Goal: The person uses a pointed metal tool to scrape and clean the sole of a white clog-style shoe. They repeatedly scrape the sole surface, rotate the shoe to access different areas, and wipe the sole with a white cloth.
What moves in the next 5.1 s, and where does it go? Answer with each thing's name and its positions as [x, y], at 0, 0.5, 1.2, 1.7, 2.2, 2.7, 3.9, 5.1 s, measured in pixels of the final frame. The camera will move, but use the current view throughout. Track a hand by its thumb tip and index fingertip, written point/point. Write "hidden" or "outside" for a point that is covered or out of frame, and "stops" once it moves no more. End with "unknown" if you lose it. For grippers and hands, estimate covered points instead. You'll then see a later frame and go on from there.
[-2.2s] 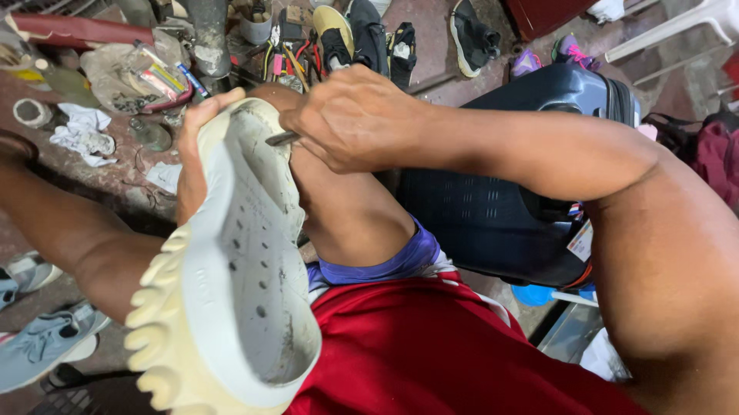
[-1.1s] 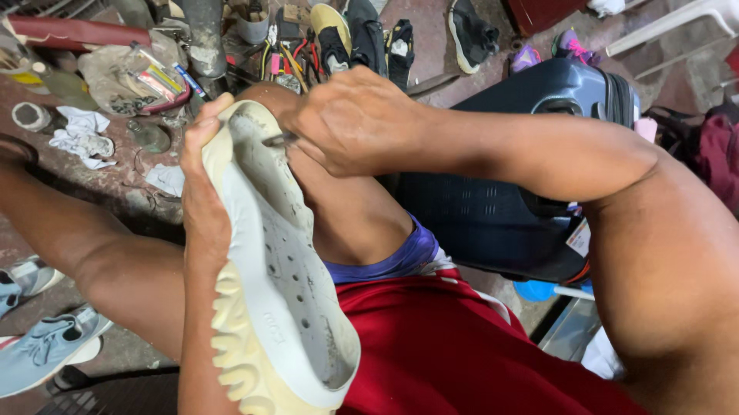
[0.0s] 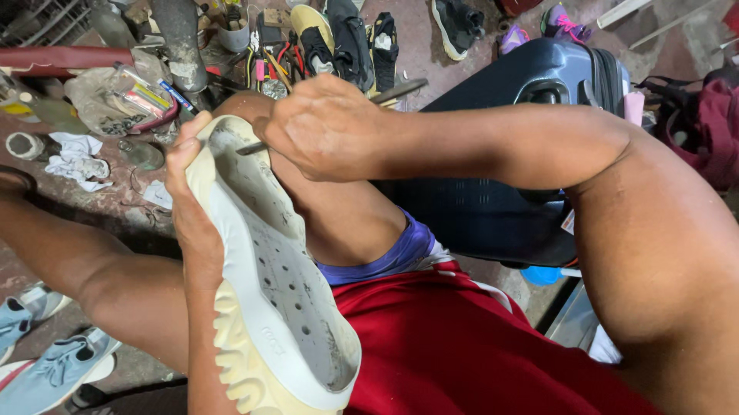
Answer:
white and cream shoe sole: [275, 271] [258, 270] [264, 264] [262, 271] [246, 274] [189, 293] [109, 338] [7, 125]
metal scissors: [331, 118] [329, 117] [346, 112] [337, 124] [337, 115] [265, 78] [218, 159] [272, 124]
left hand: [181, 160]/[202, 129] [175, 147]/[204, 111] [174, 149]/[198, 108] [176, 151]/[197, 104] [168, 148]/[189, 100] [166, 200]/[162, 131] [273, 248]/[112, 214] [86, 228]/[95, 120]
right hand: [293, 152]/[288, 141] [287, 154]/[292, 144] [297, 144]/[307, 135] [282, 153]/[285, 139] [292, 145]/[305, 138] [249, 107]/[240, 81] [210, 181]/[194, 145] [235, 150]/[269, 138]

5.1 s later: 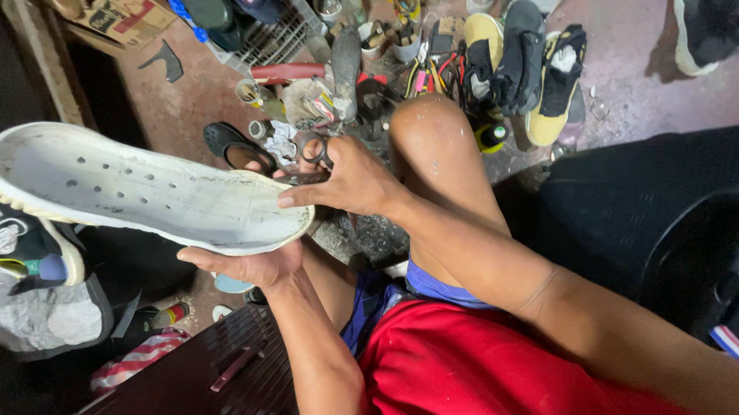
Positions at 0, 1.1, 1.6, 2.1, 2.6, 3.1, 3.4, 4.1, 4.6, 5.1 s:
white and cream shoe sole: [144, 194] [125, 116] [172, 116] [178, 122] [177, 131] [173, 142] [177, 144] [196, 132] [196, 136] [201, 136]
metal scissors: [323, 175] [371, 143] [305, 150] [299, 149] [308, 182] [304, 174] [300, 160] [303, 174] [298, 143] [300, 135]
left hand: [177, 262]/[200, 175] [81, 172]/[115, 85] [154, 175]/[231, 124] [170, 174]/[245, 146] [167, 176]/[235, 145] [157, 180]/[225, 147] [160, 179]/[230, 151] [180, 174]/[240, 141] [172, 177]/[239, 143] [176, 177]/[244, 146]
right hand: [283, 204]/[322, 186] [361, 103]/[361, 106] [264, 166]/[252, 146] [271, 178]/[251, 164] [273, 194]/[260, 183] [267, 195]/[256, 184] [272, 178]/[250, 166] [270, 187]/[253, 179] [280, 169]/[259, 160] [280, 169]/[259, 158]

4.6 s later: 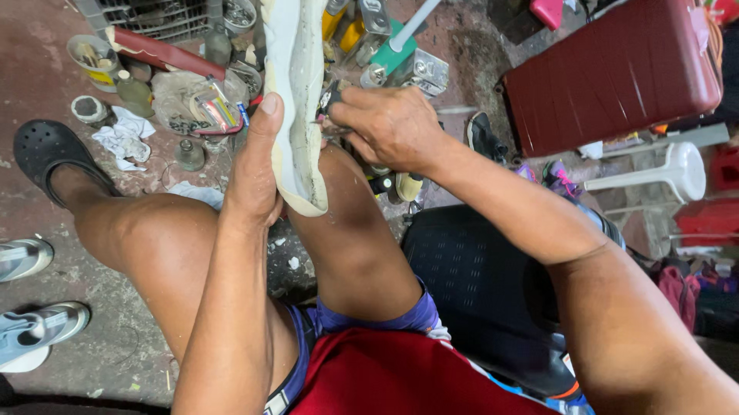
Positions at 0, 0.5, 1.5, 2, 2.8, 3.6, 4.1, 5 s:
metal scissors: [395, 119] [403, 113] [392, 144] [391, 149] [391, 141] [390, 155] [391, 140] [395, 151]
right hand: [347, 139]/[342, 123] [350, 139]/[343, 121] [340, 145]/[339, 128] [337, 146]/[336, 134] [333, 148]/[335, 135] [332, 152]/[330, 139] [337, 140]/[337, 127] [334, 150]/[330, 135]

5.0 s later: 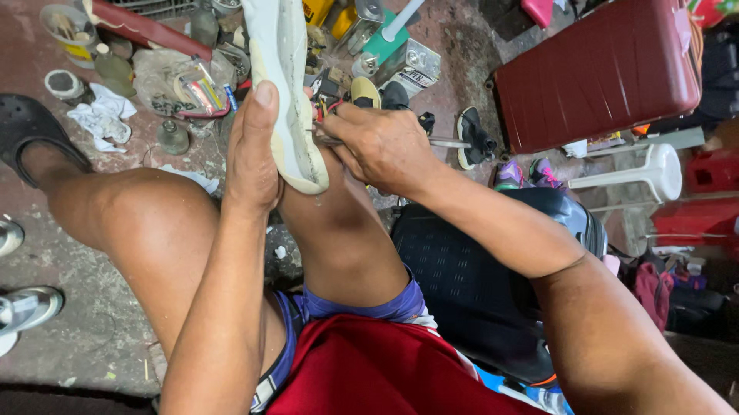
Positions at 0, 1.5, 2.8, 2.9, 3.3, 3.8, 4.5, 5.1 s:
white and cream shoe sole: [281, 60] [280, 64] [288, 70] [294, 74] [300, 72] [304, 75] [298, 73] [306, 71]
metal scissors: [390, 142] [393, 133] [394, 137] [398, 152] [402, 151] [401, 153] [398, 156] [403, 162]
left hand: [256, 92]/[296, 83] [264, 101]/[298, 76] [281, 91]/[309, 76] [284, 95]/[307, 76] [284, 96]/[309, 72] [289, 94]/[312, 73] [287, 96]/[310, 69] [296, 73]/[325, 65]
right hand: [328, 140]/[324, 124] [328, 145]/[329, 133] [341, 159]/[326, 135] [339, 156]/[323, 134] [335, 162]/[325, 143] [341, 162]/[334, 145] [339, 162]/[338, 152] [337, 160]/[346, 152]

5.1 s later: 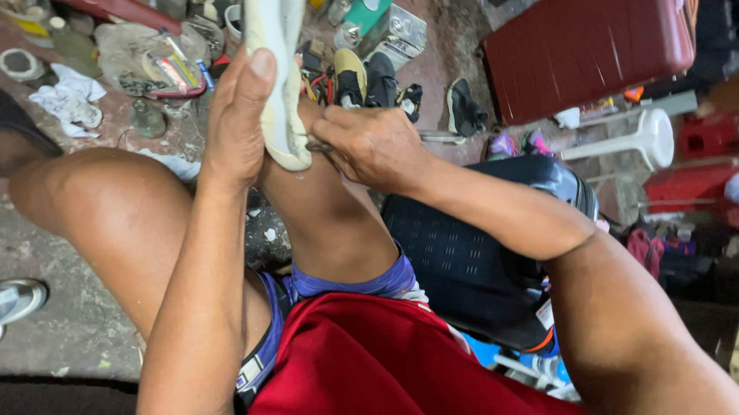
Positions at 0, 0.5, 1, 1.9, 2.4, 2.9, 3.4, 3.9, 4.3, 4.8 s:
white and cream shoe sole: [274, 44] [262, 45] [269, 41] [272, 37] [262, 39] [258, 35] [274, 46] [284, 52] [275, 51] [289, 50]
metal scissors: [387, 142] [378, 121] [382, 121] [381, 121] [382, 137] [407, 102] [398, 109] [399, 127] [391, 116] [393, 128]
left hand: [259, 44]/[296, 38] [252, 63]/[281, 39] [248, 66]/[285, 48] [251, 87]/[271, 20] [251, 106]/[259, 16] [290, 144]/[294, 64] [283, 123]/[282, 32] [289, 127]/[282, 21] [287, 118]/[276, 18] [292, 115]/[282, 16]
right hand: [317, 142]/[326, 133] [323, 139]/[322, 124] [317, 125]/[321, 110] [318, 131]/[308, 109] [328, 147]/[324, 129] [344, 124]/[342, 98] [337, 125]/[328, 98] [329, 134]/[324, 112] [329, 133]/[325, 112] [329, 132]/[326, 105]

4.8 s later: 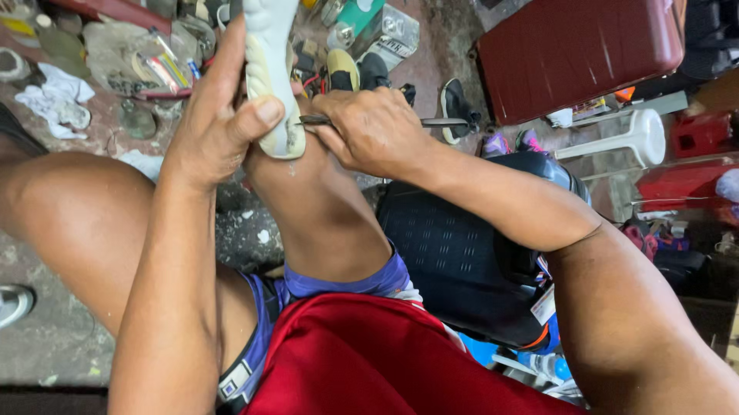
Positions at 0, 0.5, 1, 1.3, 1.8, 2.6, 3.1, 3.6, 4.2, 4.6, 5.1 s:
white and cream shoe sole: [269, 40] [261, 46] [260, 46] [271, 44] [278, 46] [256, 52] [217, 57] [200, 109] [220, 146] [220, 160] [213, 159]
metal scissors: [381, 121] [373, 118] [377, 113] [382, 113] [384, 120] [376, 104] [381, 113] [381, 112] [382, 116] [380, 103] [383, 104]
left hand: [270, 106]/[263, 6] [274, 111]/outside [278, 104]/[262, 8] [281, 106]/[262, 7] [277, 102]/[260, 9] [259, 101]/[253, 8] [291, 185]/[274, 84] [271, 108]/[249, 39] [258, 77]/[250, 34] [256, 55]/[267, 47] [277, 58]/[255, 33]
right hand: [316, 126]/[312, 98] [309, 129]/[302, 106] [320, 132]/[309, 108] [320, 128]/[314, 107] [315, 127]/[307, 100] [313, 118]/[304, 99] [325, 122]/[323, 100] [325, 128]/[318, 103] [323, 126]/[340, 117] [322, 120]/[332, 106] [323, 115]/[335, 100]

